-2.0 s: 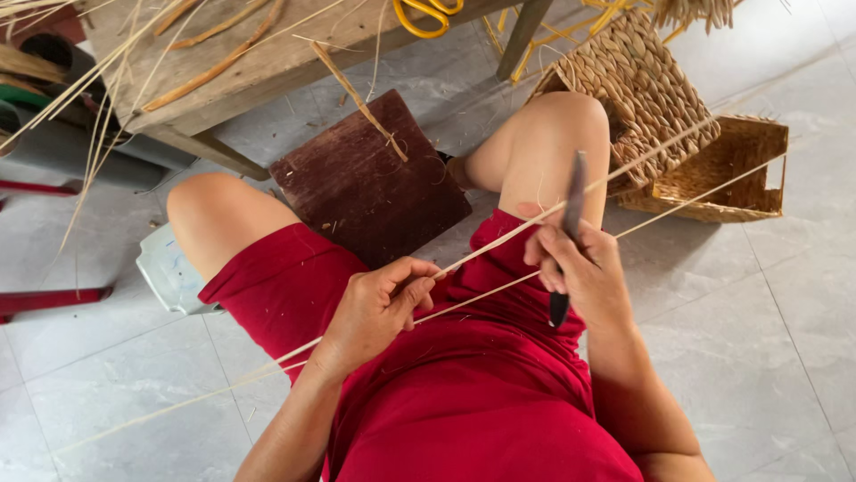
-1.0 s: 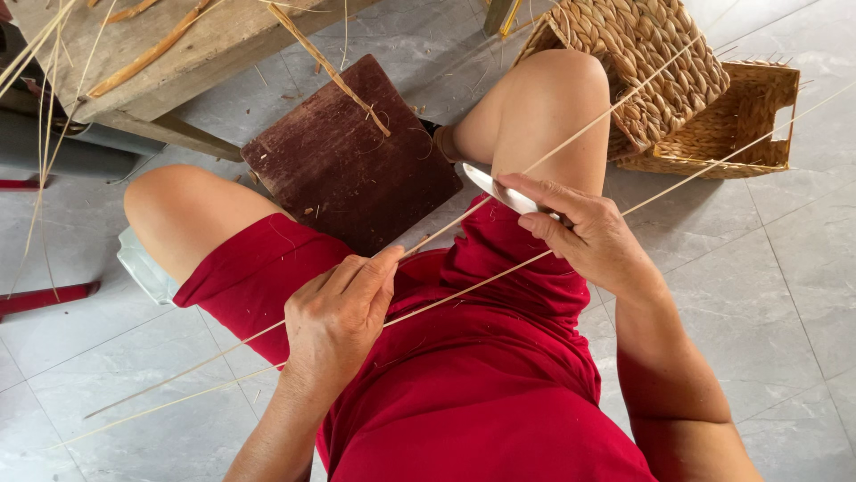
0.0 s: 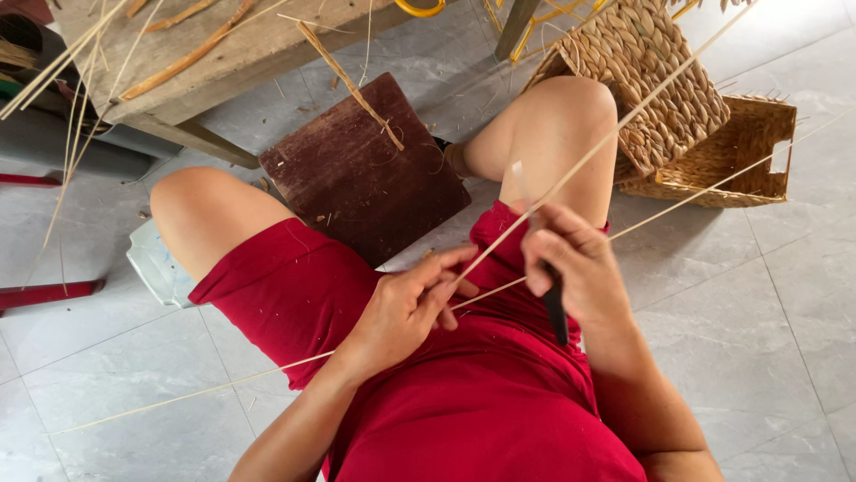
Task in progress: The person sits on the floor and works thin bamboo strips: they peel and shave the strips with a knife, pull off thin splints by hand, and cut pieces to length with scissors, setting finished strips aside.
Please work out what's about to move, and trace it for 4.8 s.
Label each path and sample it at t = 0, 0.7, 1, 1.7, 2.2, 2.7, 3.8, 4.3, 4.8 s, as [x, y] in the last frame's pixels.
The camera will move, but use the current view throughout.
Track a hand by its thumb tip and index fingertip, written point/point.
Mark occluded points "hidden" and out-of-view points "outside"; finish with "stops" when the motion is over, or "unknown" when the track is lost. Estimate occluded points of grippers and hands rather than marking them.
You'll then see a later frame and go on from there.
black-handled knife: [540, 254] [589, 206] [559, 230] [519, 245] [506, 248] [604, 267] [611, 293] [605, 288] [572, 270]
long pale bamboo strip: [535, 208] [505, 206] [516, 173] [524, 172] [557, 107] [655, 126] [613, 144] [611, 136] [639, 118]
left hand: [454, 282]/[471, 254] [347, 341]/[367, 319] [357, 246]/[348, 216] [423, 240]/[429, 215] [465, 175]/[468, 149] [585, 212]/[616, 190] [586, 230]/[636, 193] [574, 223]/[629, 191] [561, 206]/[604, 189]
right hand: [537, 234]/[521, 205] [596, 166]/[577, 146] [552, 204]/[528, 183] [532, 227]/[498, 182] [513, 229]/[481, 195] [631, 265]/[641, 191] [627, 308]/[634, 216] [618, 302]/[632, 216] [569, 278]/[590, 206]

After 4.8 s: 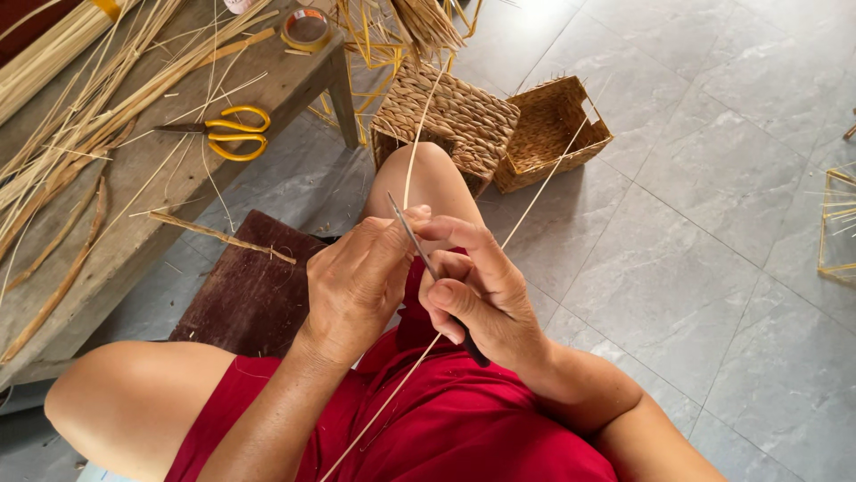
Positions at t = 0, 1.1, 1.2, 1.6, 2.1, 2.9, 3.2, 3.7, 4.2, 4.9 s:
black-handled knife: [436, 278] [426, 273] [422, 279] [424, 256] [414, 267] [442, 237] [427, 271] [430, 261] [420, 263] [408, 279]
long pale bamboo strip: [413, 154] [419, 155] [417, 152] [436, 150] [434, 164] [426, 214] [408, 240] [414, 232] [403, 252] [387, 255]
left hand: [410, 237]/[418, 212] [409, 240]/[418, 212] [406, 236]/[415, 207] [381, 236]/[383, 211] [380, 270]/[375, 260] outside/[336, 429] [319, 374]/[298, 330] [365, 397]/[363, 363] outside/[327, 442] [362, 356]/[368, 334]
right hand: [436, 286]/[421, 227] [430, 282]/[414, 234] [426, 293]/[412, 245] [421, 265]/[409, 225] [403, 275]/[411, 238] [430, 238]/[428, 198] [402, 288]/[399, 242] [408, 276]/[402, 237] [398, 279]/[394, 241] [383, 297]/[377, 261]

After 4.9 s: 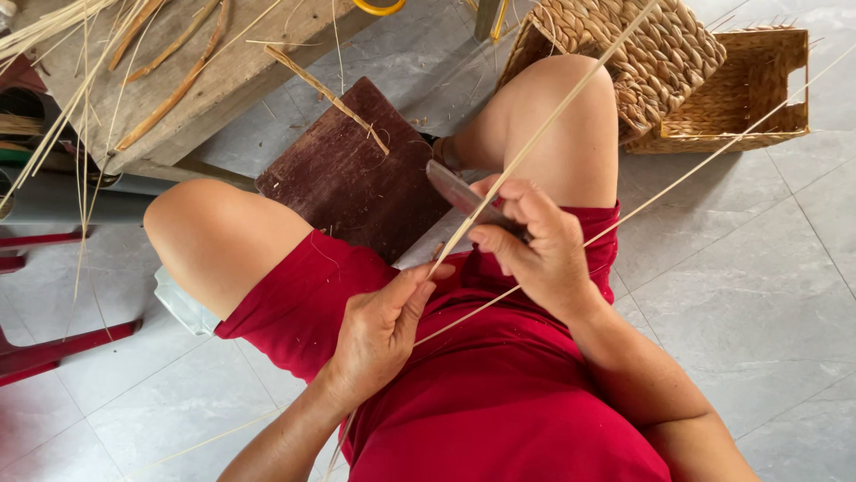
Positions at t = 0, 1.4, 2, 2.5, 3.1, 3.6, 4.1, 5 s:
black-handled knife: [506, 225] [535, 198] [484, 229] [487, 228] [517, 206] [572, 171] [634, 135] [656, 95]
long pale bamboo strip: [495, 190] [497, 161] [471, 156] [471, 157] [503, 182] [524, 188] [528, 188] [526, 171]
left hand: [430, 285]/[443, 266] [368, 313]/[383, 328] [399, 263]/[417, 273] [402, 263]/[419, 278] [406, 293]/[418, 308] [380, 318]/[391, 334] [336, 349]/[348, 361] [335, 331]/[352, 337]
right hand: [471, 233]/[479, 191] [476, 204]/[484, 171] [437, 239]/[445, 201] [439, 238]/[446, 201] [489, 212]/[492, 184] [548, 163]/[548, 144] [607, 120]/[612, 98] [637, 76]/[642, 61]

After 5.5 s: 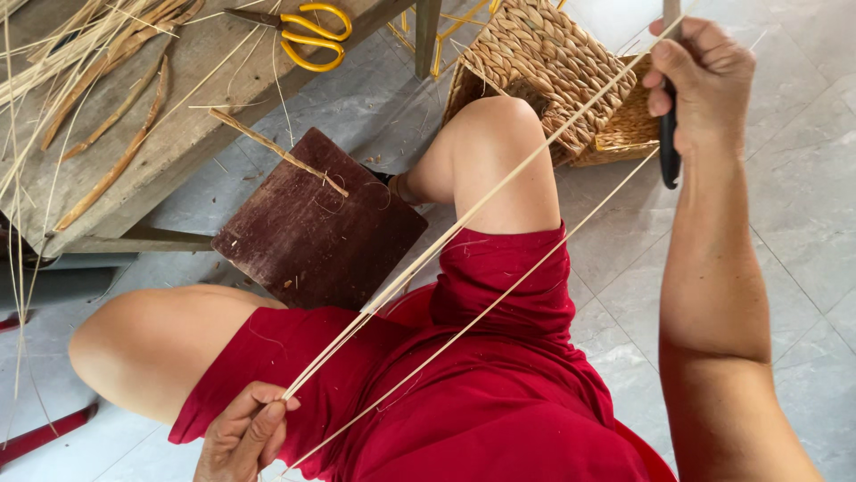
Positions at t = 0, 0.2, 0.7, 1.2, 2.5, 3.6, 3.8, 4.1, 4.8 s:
black-handled knife: [670, 80] [697, 61] [746, 27] [639, 89] [562, 85] stops
yellow-handled scissors: [288, 25] [288, 25] [288, 25] [288, 25] [288, 25] [348, 52] [371, 140] [339, 201] [327, 133]
long pale bamboo strip: [479, 205] [480, 196] [466, 201] [134, 171] [164, 141] [162, 142] [197, 140] [208, 123] [237, 85]
thin bamboo splint: hidden hidden hidden [170, 258] [205, 210] [218, 223] [240, 223] [252, 232] [259, 245]
left hand: [276, 405]/[291, 406] [254, 416]/[265, 411] [199, 433]/[202, 429] [140, 366]/[152, 354] [201, 243]/[209, 239] [203, 216]/[208, 215] [228, 209]/[231, 210] [243, 231]/[239, 229] [254, 239]/[251, 237]
right hand: [658, 38]/[657, 33] [685, 17]/[685, 9] outside [621, 63]/[620, 50] [194, 118]/[197, 129] [385, 90]/[369, 40] [383, 147]/[366, 140] [355, 238]/[344, 207] [318, 174]/[319, 153]

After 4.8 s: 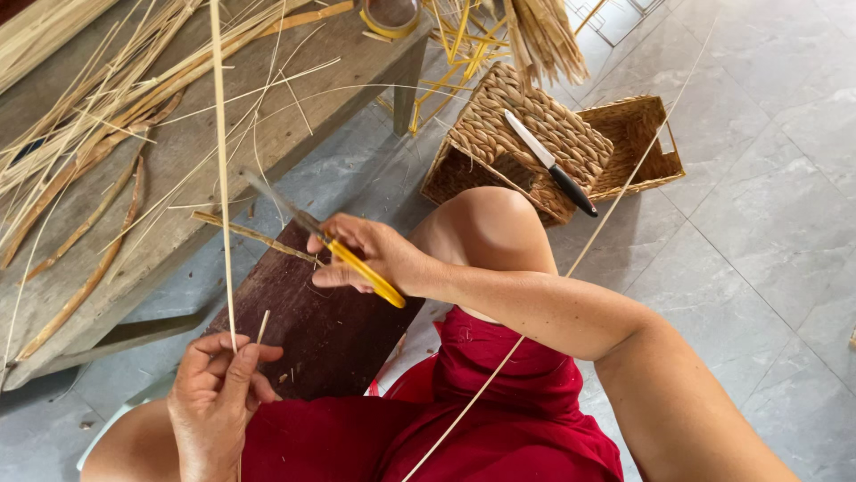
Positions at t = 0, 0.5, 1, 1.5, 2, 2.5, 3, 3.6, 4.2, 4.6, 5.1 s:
yellow-handled scissors: [326, 240] [318, 209] [306, 219] [322, 196] [383, 127] [385, 132] [441, 107] [414, 121] [357, 174] [379, 164] [407, 143]
long pale bamboo strip: [223, 187] [291, 192] [275, 204] [297, 197] [344, 180] [330, 188] [349, 214] [357, 269] [335, 231] [350, 236] [338, 245]
thin bamboo splint: [254, 351] [276, 338] [288, 331] [250, 330] [186, 351] [251, 367] [263, 385] [280, 412] [283, 368] [306, 343] [300, 333]
left hand: [249, 347]/[245, 343] [270, 358]/[272, 343] [279, 360]/[288, 335] [244, 364]/[247, 329] [193, 372]/[208, 368] [262, 382]/[267, 363] [241, 466]/[248, 454] [312, 408]/[322, 404] [314, 366]/[323, 350] [335, 342]/[334, 334] [326, 333]/[330, 327]
right hand: [318, 279]/[314, 250] [298, 246]/[289, 205] [280, 259]/[276, 219] [291, 239]/[286, 200] [341, 158]/[345, 127] [342, 160]/[348, 134] [395, 125]/[403, 100] [384, 148]/[392, 119] [331, 204]/[332, 175] [354, 197]/[354, 165] [379, 167]/[379, 139]

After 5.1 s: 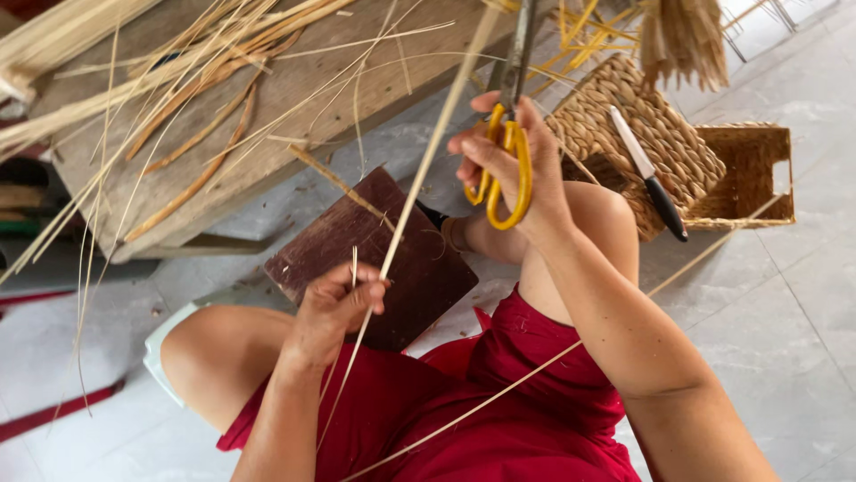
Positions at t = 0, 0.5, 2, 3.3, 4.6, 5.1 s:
yellow-handled scissors: [510, 118] [453, 146] [388, 55] stops
long pale bamboo strip: [407, 208] [350, 195] [442, 178] [435, 169] [480, 117] [457, 150]
thin bamboo splint: [353, 281] [320, 278] [329, 230] [383, 168] [337, 117] hidden
left hand: [377, 288]/[381, 283] [342, 267]/[347, 266] [334, 223]/[361, 220] [369, 198]/[371, 180] [337, 156]/[348, 159] [336, 302]/[351, 301]
right hand: [471, 138]/[476, 110] [443, 173]/[465, 140] [439, 107]/[432, 113] [436, 76]/[438, 96] [468, 71]/[456, 73] [528, 27]/[486, 39]

